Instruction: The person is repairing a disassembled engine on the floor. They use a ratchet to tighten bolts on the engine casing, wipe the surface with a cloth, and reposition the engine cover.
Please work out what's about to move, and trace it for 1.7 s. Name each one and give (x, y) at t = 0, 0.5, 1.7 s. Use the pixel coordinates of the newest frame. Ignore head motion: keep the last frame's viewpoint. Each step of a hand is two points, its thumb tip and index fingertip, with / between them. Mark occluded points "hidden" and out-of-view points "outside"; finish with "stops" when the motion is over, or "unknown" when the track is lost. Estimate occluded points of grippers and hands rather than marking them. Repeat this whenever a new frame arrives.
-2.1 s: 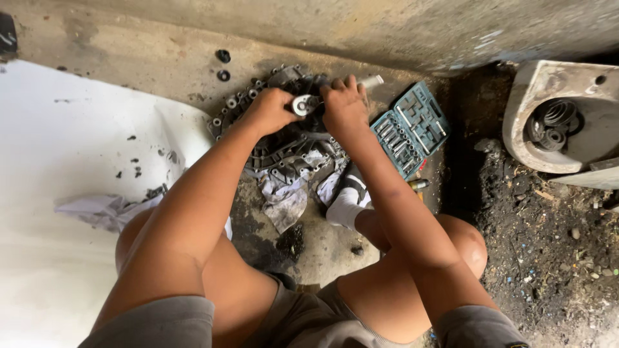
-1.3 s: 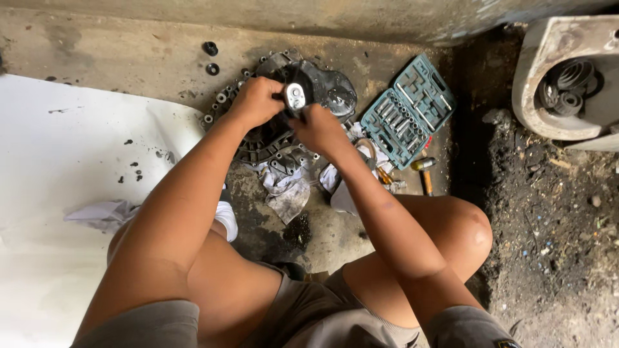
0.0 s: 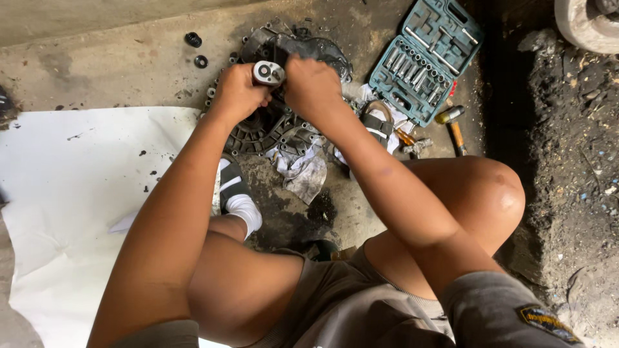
chrome ratchet wrench: (300, 82) (282, 51) (274, 54)
right hand: (289, 89)/(294, 77) (286, 73)/(283, 55) (281, 73)/(279, 61)

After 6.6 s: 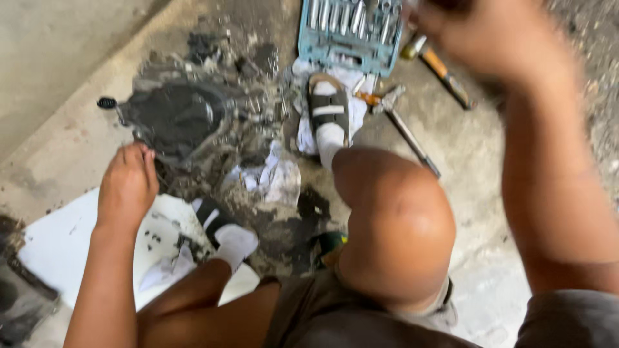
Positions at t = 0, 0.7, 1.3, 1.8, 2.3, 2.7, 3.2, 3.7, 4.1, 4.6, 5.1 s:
chrome ratchet wrench: hidden (367, 144) (337, 123) (337, 123) (337, 123) (337, 123) (337, 123) (337, 123) (337, 123) (359, 121) outside
left hand: (151, 154)/(143, 153) (163, 182)/(157, 162) (180, 170)/(167, 159) (174, 173)/(167, 152) (179, 166)/(170, 153) (172, 174)/(169, 151) (174, 183)/(176, 155) (146, 196)/(166, 171) (145, 203)/(154, 176) (154, 183)/(160, 162) (167, 176)/(167, 159)

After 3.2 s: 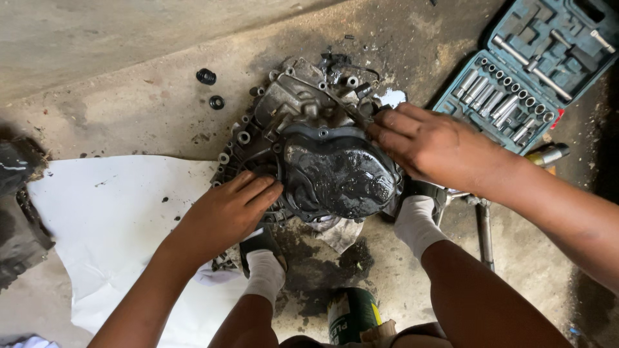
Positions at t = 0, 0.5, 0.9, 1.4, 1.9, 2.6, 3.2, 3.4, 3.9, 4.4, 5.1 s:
chrome ratchet wrench: (452, 217) (452, 217) (452, 217) (480, 228) (573, 143) (485, 213) (503, 134) (511, 91) (473, 188) (472, 192) (474, 182)
left hand: (262, 213)/(279, 186) (226, 214)/(258, 196) (215, 214)/(236, 189) (242, 206)/(259, 186) (260, 204)/(271, 188) (261, 213)/(278, 187) (285, 202)/(283, 183) (363, 189)/(362, 126) (370, 155)/(392, 115) (366, 157)/(381, 116) (367, 158)/(384, 104)
right hand: (397, 144)/(373, 128) (494, 178)/(496, 180) (436, 225)/(440, 221) (447, 225)/(454, 222) (458, 169)/(451, 171) (421, 152)/(399, 172) (428, 152)/(412, 144) (411, 138)/(402, 118) (415, 202)/(389, 143) (410, 190)/(403, 173) (434, 194)/(404, 158)

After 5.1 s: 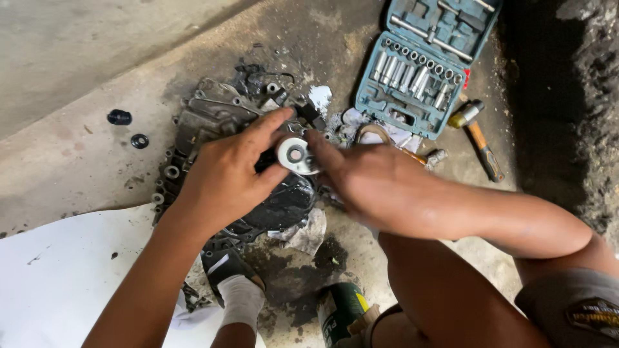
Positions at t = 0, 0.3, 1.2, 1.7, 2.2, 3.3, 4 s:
chrome ratchet wrench: (334, 171) (335, 120) (323, 122) (326, 123) (329, 119) (316, 110) (312, 105)
left hand: (287, 161)/(286, 106) (290, 162)/(287, 95) (294, 160)/(286, 96) (289, 160)/(286, 96) (292, 160)/(284, 96) (289, 165)/(279, 93) (280, 165)/(264, 79)
right hand: (352, 180)/(317, 153) (343, 145)/(320, 124) (316, 134)/(282, 111) (337, 138)/(298, 118) (340, 135)/(306, 116) (322, 129)/(291, 110) (319, 136)/(295, 119)

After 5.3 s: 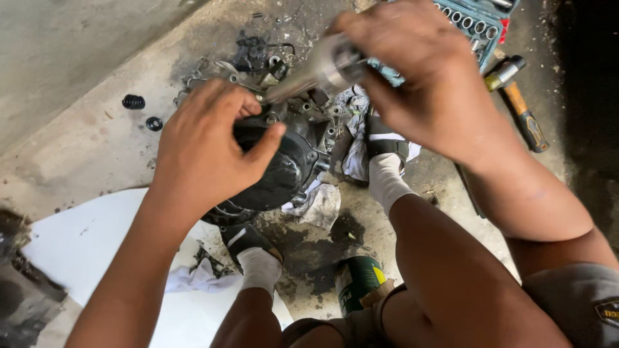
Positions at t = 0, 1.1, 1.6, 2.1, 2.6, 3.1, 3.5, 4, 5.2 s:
chrome ratchet wrench: (343, 60) (410, 69) (406, 74) (408, 77) (435, 73) (485, 58) (469, 73) hidden (418, 67)
small dark bolts: hidden hidden hidden hidden hidden (173, 250) (175, 239) hidden (146, 215)
left hand: (274, 129)/(251, 115) (287, 116)/(291, 102) (295, 115)/(298, 99) (292, 116)/(296, 97) (160, 176)/(167, 184) (157, 249)/(170, 256) (170, 233)/(172, 246) (169, 233)/(175, 238) (157, 215)/(145, 215)
right hand: (367, 72)/(346, 34) (404, 77)/(407, 58) (402, 85)/(400, 63) (400, 88)/(400, 64) (425, 89)/(426, 69) (496, 82)/(492, 79) (476, 91)/(470, 92) unknown

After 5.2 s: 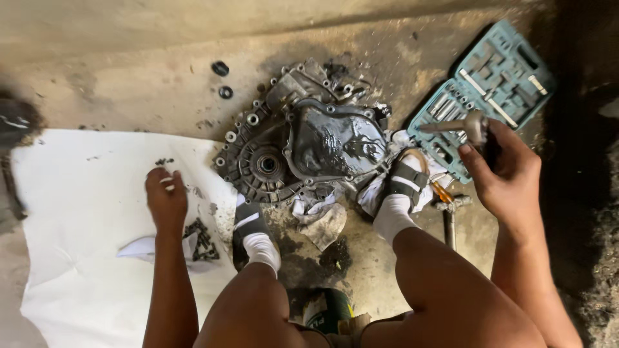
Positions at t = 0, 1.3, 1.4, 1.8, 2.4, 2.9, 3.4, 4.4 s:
chrome ratchet wrench: (476, 130) (256, 119) (258, 119) (209, 124) (207, 110) (259, 183) (310, 129) (332, 106)
left hand: (179, 174)/(166, 169) (271, 127)/(256, 106) (271, 128)/(256, 112) (268, 136)/(267, 110) (272, 131)/(262, 111) (265, 102)/(245, 93) (264, 101)/(281, 105) (297, 130)/(291, 120)
right hand: (460, 150)/(474, 126) (280, 206)/(284, 193) (318, 211)/(322, 195) outside (553, 168)/(522, 176) (309, 195)/(328, 180) (332, 157)/(321, 130) (350, 117)/(340, 99)

